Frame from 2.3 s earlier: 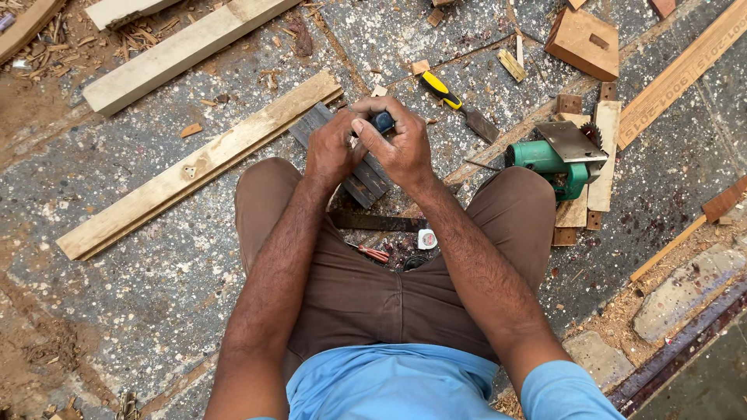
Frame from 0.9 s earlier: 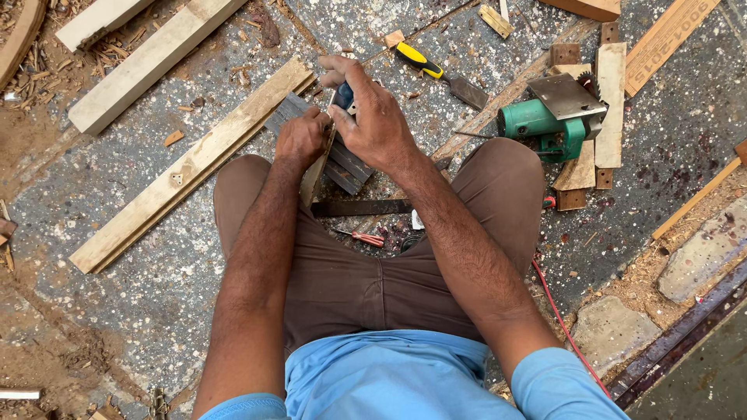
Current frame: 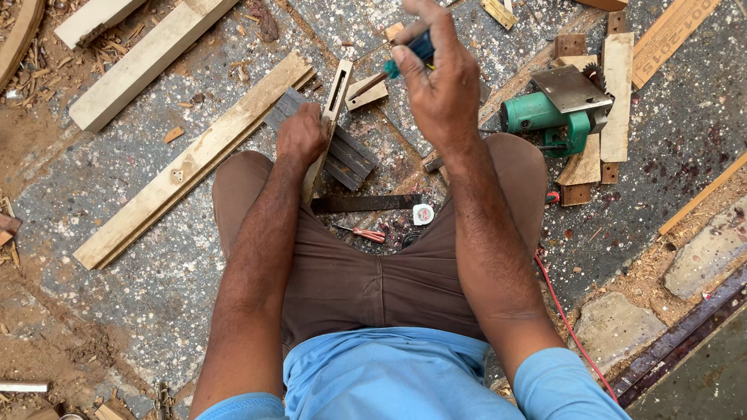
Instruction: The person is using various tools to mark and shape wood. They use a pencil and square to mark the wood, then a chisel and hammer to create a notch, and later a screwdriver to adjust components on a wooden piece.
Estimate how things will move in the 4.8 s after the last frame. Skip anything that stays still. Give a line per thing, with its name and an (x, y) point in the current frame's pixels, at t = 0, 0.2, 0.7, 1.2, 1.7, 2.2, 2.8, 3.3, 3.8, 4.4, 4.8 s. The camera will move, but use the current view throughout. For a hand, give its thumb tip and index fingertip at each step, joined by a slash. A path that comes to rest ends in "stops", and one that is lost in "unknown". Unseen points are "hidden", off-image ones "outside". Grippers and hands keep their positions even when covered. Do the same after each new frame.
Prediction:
blue-green handled screwdriver: (392, 69) (408, 69) (344, 104) (340, 115) (337, 112) (338, 111) (354, 129) (389, 210) (404, 202) (410, 198) (404, 186)
slotted wooden rail with hinges: (330, 117) (322, 141) (322, 141) (323, 165) (327, 165) (332, 162) (342, 118) (336, 159) (346, 141) stops
left hand: (321, 116)/(316, 122) (298, 120)/(292, 128) (310, 133)/(311, 121) (345, 136)/(344, 130) (344, 134)/(343, 127) (342, 131)/(344, 123) (341, 137)/(342, 128) (370, 160)/(378, 168) (349, 147)/(334, 152) (335, 150)/(334, 142) (354, 151)/(329, 141)
right hand: (398, 43)/(406, 9) (418, 43)/(429, 6) (345, 93)/(346, 54) (336, 110)/(333, 75) (329, 118)/(325, 91) (327, 123)/(325, 98) (360, 127)/(363, 116) (397, 229)/(397, 205) (406, 220)/(409, 193) (409, 216)/(412, 187) (416, 195)/(412, 175)

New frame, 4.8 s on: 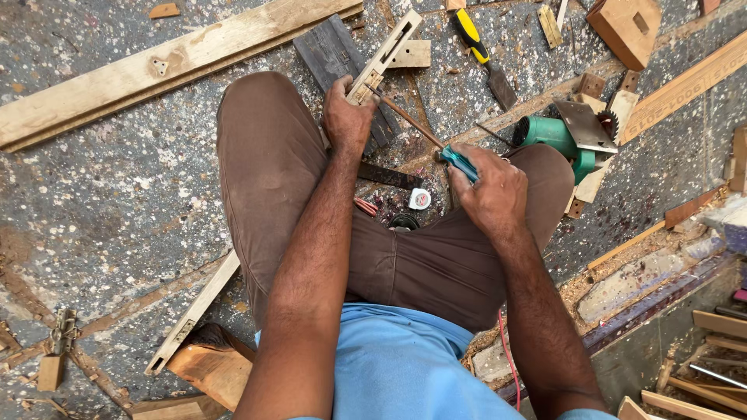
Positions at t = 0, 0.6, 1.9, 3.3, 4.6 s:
blue-green handled screwdriver: (445, 152) (425, 130) (423, 98) (453, 132) (455, 135)
slotted wooden rail with hinges: (363, 87) (368, 85) (371, 95) (388, 114) (385, 115)
left hand: (372, 101)/(349, 80) (384, 104)/(360, 84) (354, 108)/(343, 106) (378, 148)/(361, 142) (384, 146)/(363, 142)
right hand: (453, 165)/(457, 144) (435, 147)/(436, 124) (441, 107)/(432, 93) (461, 147)/(461, 129) (455, 143)/(462, 128)

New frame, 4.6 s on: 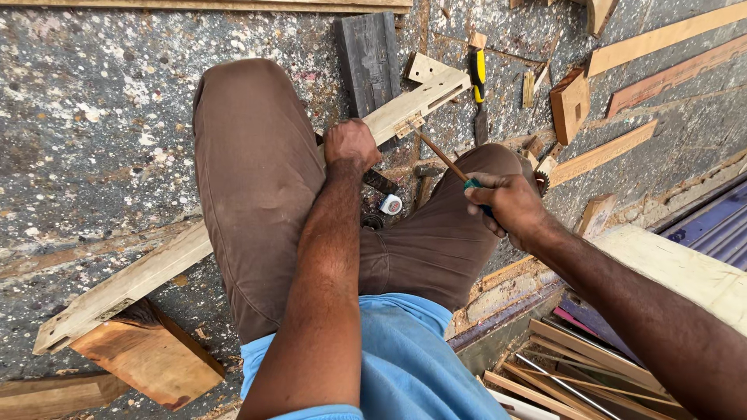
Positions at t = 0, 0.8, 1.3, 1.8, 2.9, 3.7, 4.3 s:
blue-green handled screwdriver: (468, 182) (482, 169) (464, 193) (473, 175) (478, 176) (474, 178) (472, 179)
right hand: (472, 192)/(472, 176) (488, 176)/(483, 172) (468, 199)/(462, 188) (478, 182)/(473, 175) (487, 179)/(478, 177) (480, 182)/(471, 174) (476, 188)/(473, 171)

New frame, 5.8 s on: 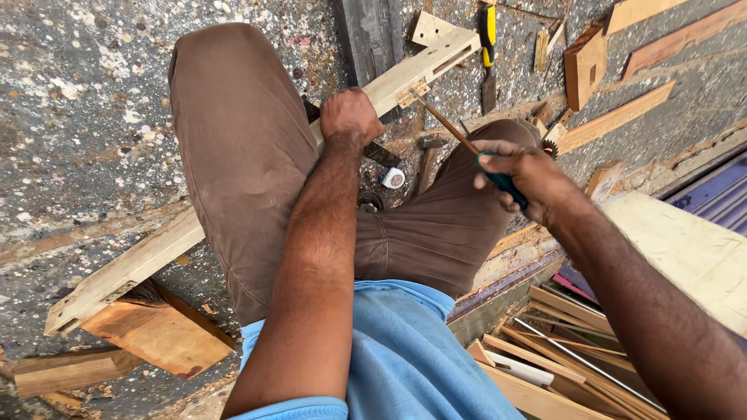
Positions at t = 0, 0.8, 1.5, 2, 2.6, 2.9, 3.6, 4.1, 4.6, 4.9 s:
blue-green handled screwdriver: (479, 154) (473, 153) (474, 153) (471, 160) (470, 153) (476, 145) (470, 150) (470, 149) (463, 140) (471, 142)
slotted wooden rail with hinges: (388, 90) (382, 93) (378, 96) (380, 87) (377, 88) (379, 87) (375, 89) (371, 86) (369, 89) (366, 78)
left hand: (371, 119)/(351, 110) (358, 120)/(346, 111) (353, 122)/(344, 113) (358, 116)/(350, 111) (358, 118)/(347, 105) (360, 116)/(347, 106) (350, 118)/(337, 103) (346, 115)/(338, 103) (348, 116)/(337, 103) (346, 107)/(337, 103)
right hand: (488, 159)/(474, 148) (478, 166)/(474, 146) (481, 172)/(474, 144) (477, 170)/(470, 153) (481, 160)/(470, 145) (488, 150)/(473, 143) (480, 157)/(472, 146) (474, 159)/(470, 146) (476, 157)/(470, 141) (481, 154)/(471, 136)

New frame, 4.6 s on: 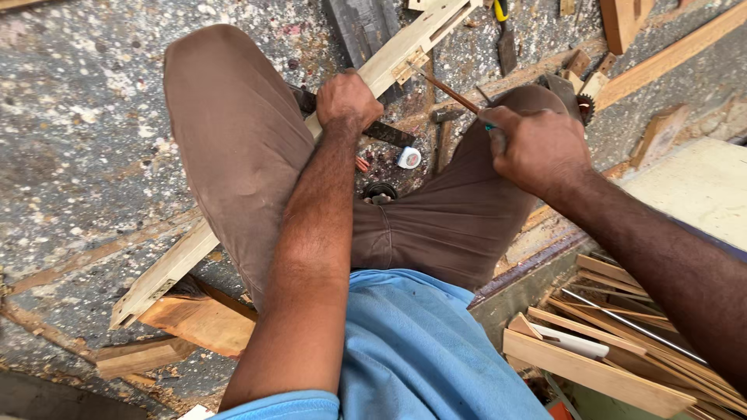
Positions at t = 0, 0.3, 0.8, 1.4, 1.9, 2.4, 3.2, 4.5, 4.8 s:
blue-green handled screwdriver: (482, 114) (489, 116) (529, 86) (491, 31) (520, 47) (551, 64) (525, 53) (511, 21) (521, 39)
slotted wooden rail with hinges: (382, 69) (377, 58) (371, 57) (370, 42) (372, 46) (370, 41) stops
left hand: (363, 102)/(351, 89) (359, 92)/(350, 89) (352, 83)/(342, 55) (353, 68)/(352, 40) (362, 75)/(352, 46) (361, 73)/(348, 42) stops
right hand: (497, 132)/(491, 114) (501, 128)/(490, 108) (551, 79)/(553, 64) (511, 36)/(497, 32) (476, 43)/(474, 36) (569, 79)/(574, 71) (549, 61)/(562, 51) (559, 24)/(599, 10) (560, 35)/(601, 23)

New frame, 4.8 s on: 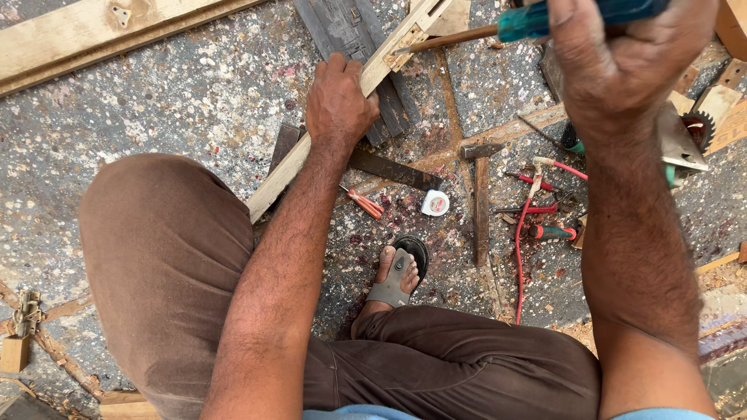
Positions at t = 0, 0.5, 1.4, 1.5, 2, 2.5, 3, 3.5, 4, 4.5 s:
blue-green handled screwdriver: (509, 26) (494, 28) (514, 15) (514, 15) (517, 15) (523, 28) (459, 56) (443, 66) (407, 95) (456, 130)
right hand: (567, 10)/outside (546, 3)/outside outside outside outside/(593, 7) (595, 5)/outside (479, 39)/(507, 17) (456, 63)/(490, 46) (396, 113)/(422, 80) (468, 160)/(476, 123)

